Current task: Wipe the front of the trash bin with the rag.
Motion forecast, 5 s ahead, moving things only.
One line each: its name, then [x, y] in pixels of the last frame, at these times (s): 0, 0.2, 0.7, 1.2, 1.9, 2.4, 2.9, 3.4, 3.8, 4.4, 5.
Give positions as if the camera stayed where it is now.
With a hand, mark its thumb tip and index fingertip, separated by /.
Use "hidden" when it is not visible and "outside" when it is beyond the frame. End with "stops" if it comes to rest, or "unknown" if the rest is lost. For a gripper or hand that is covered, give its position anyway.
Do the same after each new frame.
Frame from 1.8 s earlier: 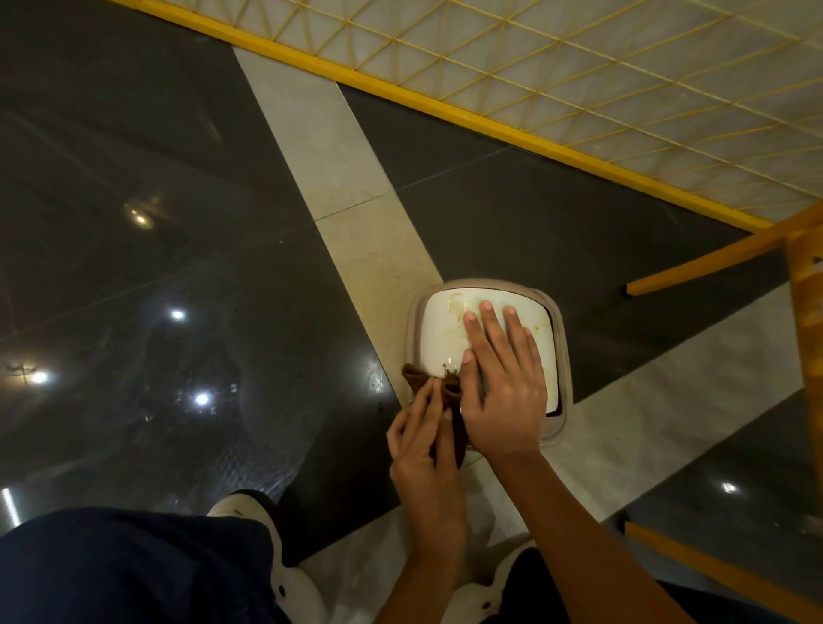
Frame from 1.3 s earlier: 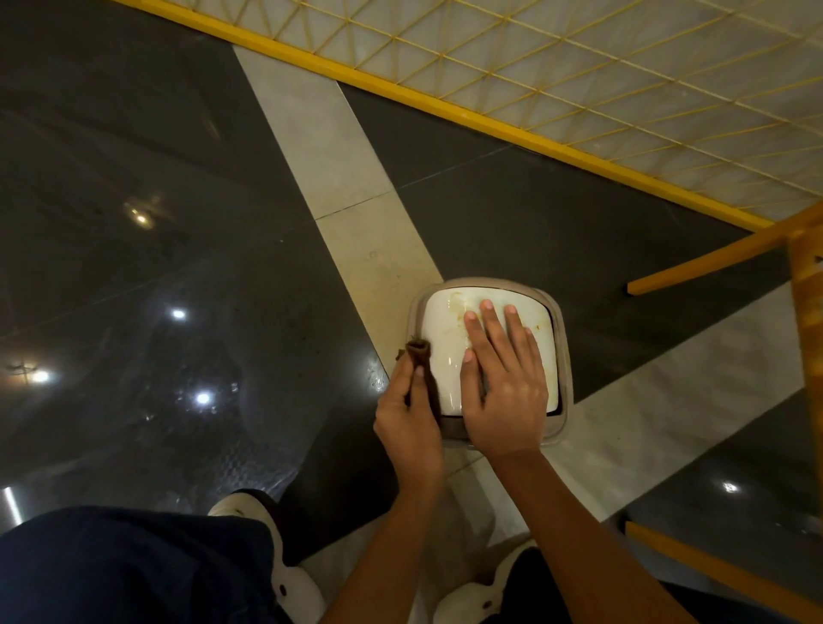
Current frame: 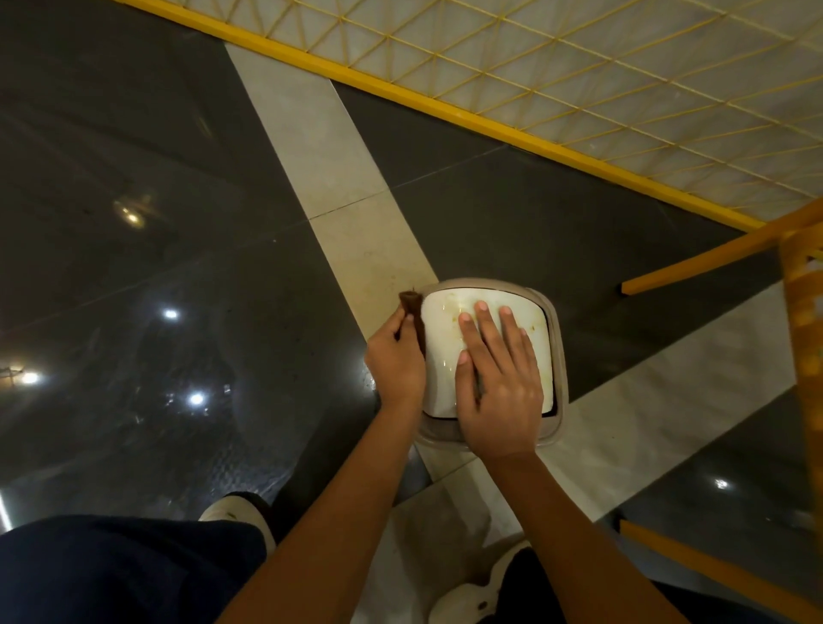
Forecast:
dark brown rag: [413, 311] [422, 309] [425, 281] [440, 296] [454, 277] [463, 278] [410, 363] [413, 345] [415, 331] [428, 373] [421, 333]
left hand: [408, 316]/[409, 302] [416, 316]/[414, 298] [418, 284]/[416, 269] [433, 298]/[429, 275] [441, 271]/[446, 258] [454, 269]/[459, 255] [405, 378]/[404, 360] [410, 356]/[404, 337] [408, 339]/[407, 323] [420, 383]/[408, 356] [413, 340]/[407, 321]

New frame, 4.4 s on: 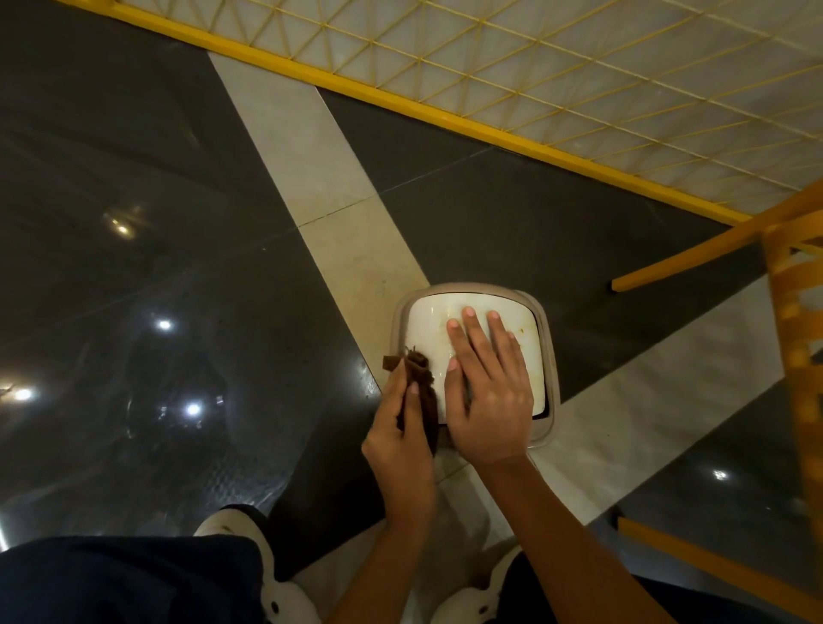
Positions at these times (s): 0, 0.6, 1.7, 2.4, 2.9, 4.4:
dark brown rag: [418, 378] [411, 339] [419, 288] [422, 291] [405, 355] [415, 391]
left hand: [410, 389]/[398, 362] [402, 346]/[396, 327] [410, 291]/[407, 273] [413, 293]/[412, 275] [399, 367]/[392, 346] [403, 405]/[398, 374]

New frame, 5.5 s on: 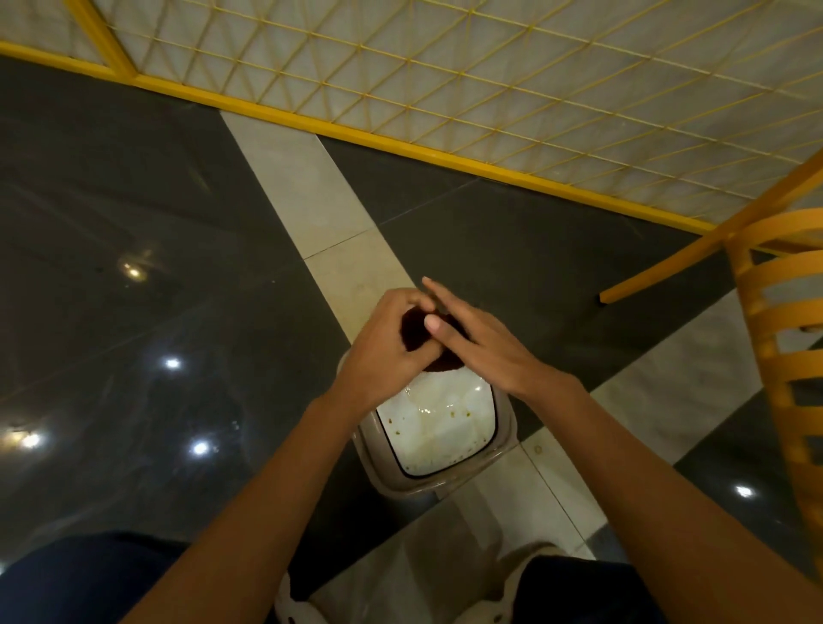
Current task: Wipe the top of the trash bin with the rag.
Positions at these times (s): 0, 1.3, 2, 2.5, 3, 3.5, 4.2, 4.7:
dark brown rag: [424, 337] [422, 324] [484, 320] [505, 336] [502, 337] [483, 366] [441, 342] [438, 344]
small beige trash bin with white lid: [432, 407] [447, 394] [448, 395] [452, 405] stops
left hand: [441, 333]/[432, 304] [391, 313]/[401, 306] [399, 316]/[403, 307] [418, 318]/[416, 312] [413, 319]/[416, 313] [414, 320]/[418, 315] [413, 320]/[417, 314] [390, 319]/[418, 313]
right hand: [425, 316]/[418, 276] [420, 324]/[419, 313] [481, 324]/[488, 322] [503, 342]/[508, 332] [499, 344]/[503, 331] [471, 321]/[472, 322] [445, 345]/[435, 333] [421, 368]/[406, 354]

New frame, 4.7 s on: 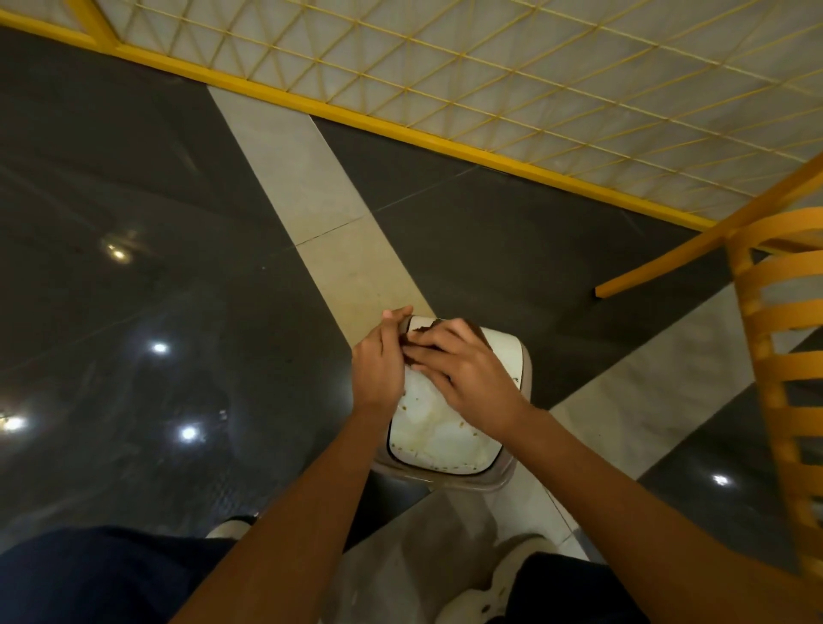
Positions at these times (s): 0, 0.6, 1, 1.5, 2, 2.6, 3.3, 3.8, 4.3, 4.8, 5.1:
dark brown rag: [435, 338] [442, 345] [447, 360] [490, 347] [472, 364] [506, 368] [495, 335] [443, 329] [450, 335] [518, 365] [518, 378]
left hand: [385, 312]/[414, 306] [406, 314]/[413, 307] [413, 314]/[414, 307] [413, 316]/[406, 305] [410, 316]/[405, 307] stops
right hand: [416, 363]/[401, 348] [429, 385]/[411, 362] [441, 408]/[420, 374] [495, 359]/[491, 337] [455, 379]/[467, 356] [499, 382]/[508, 361] [495, 337]/[498, 322] [419, 361]/[430, 315] [427, 374]/[442, 327] [516, 371]/[526, 352] [514, 387]/[526, 365]

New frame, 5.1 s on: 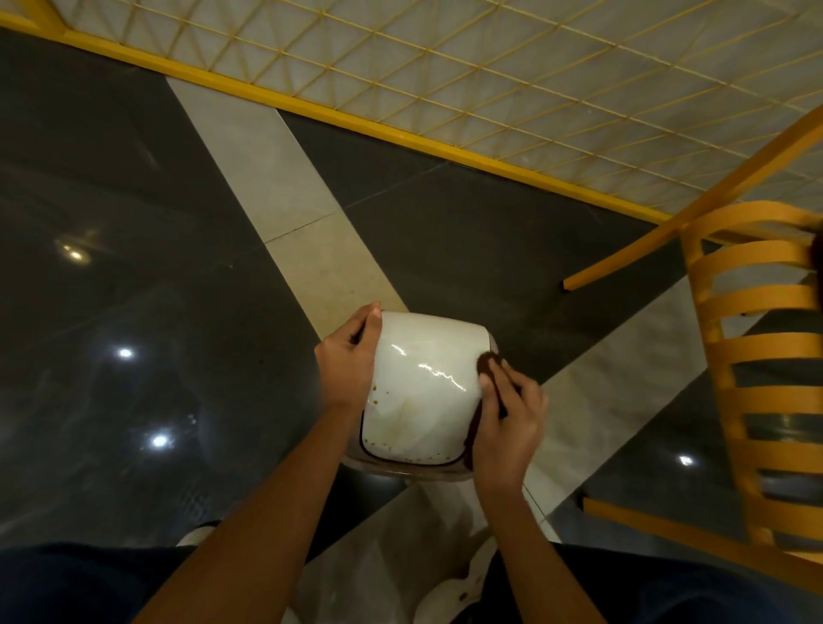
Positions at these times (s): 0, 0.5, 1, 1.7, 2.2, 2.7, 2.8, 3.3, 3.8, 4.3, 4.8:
dark brown rag: [487, 369] [485, 370] [436, 328] [404, 309] [374, 370] [373, 391] [372, 392] [386, 397] [417, 392] [440, 428] [420, 429]
left hand: [375, 310]/[379, 300] [374, 309]/[380, 304] [364, 309]/[384, 320] [408, 305]/[401, 280] [374, 399]/[374, 361] [371, 421]/[374, 383] [370, 422]/[374, 386] [380, 427]/[385, 389] [409, 417]/[424, 383] [398, 464]/[439, 432] [364, 481]/[399, 472]
right hand: [483, 379]/[494, 357] [480, 381]/[491, 361] [376, 312]/[375, 304] [446, 334]/[446, 307] [438, 335]/[434, 307] stops

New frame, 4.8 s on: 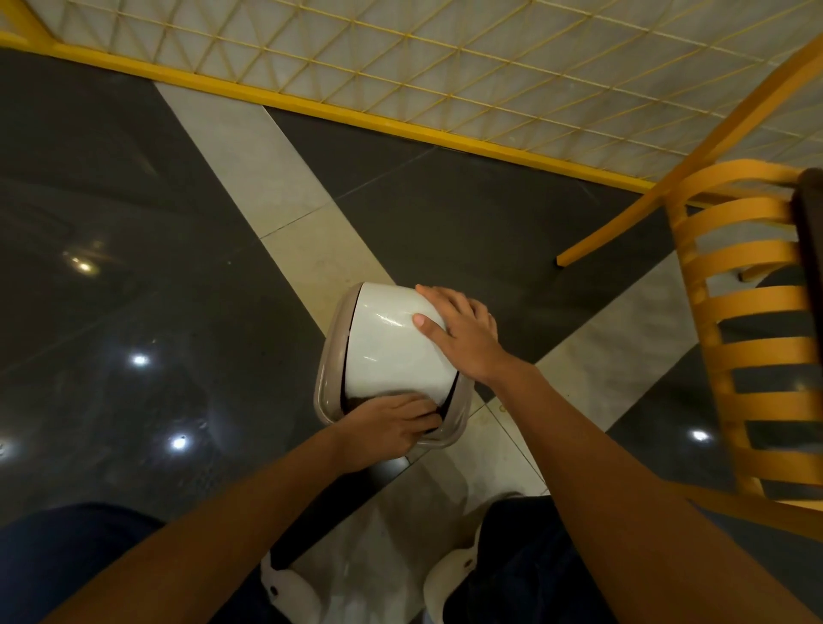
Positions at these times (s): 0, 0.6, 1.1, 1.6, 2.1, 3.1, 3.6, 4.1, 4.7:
dark brown rag: [414, 403] [369, 371] [372, 369] [390, 315] [401, 315] [373, 324] [388, 335] [406, 344] [459, 338]
left hand: [363, 454]/[395, 444] [347, 389]/[360, 364] [358, 391]/[362, 363] [388, 320]/[385, 301] [399, 319]/[395, 299] [344, 276]/[333, 259] [348, 292]/[344, 285] [345, 291]/[345, 285] [362, 292]/[342, 279]
right hand: [419, 312]/[417, 284] [417, 312]/[417, 283] [417, 313]/[416, 283] [416, 315]/[421, 283] [417, 313]/[419, 282] [385, 270]/[394, 249] [375, 284]/[379, 275] [384, 341]/[393, 286] [455, 352]/[471, 315]

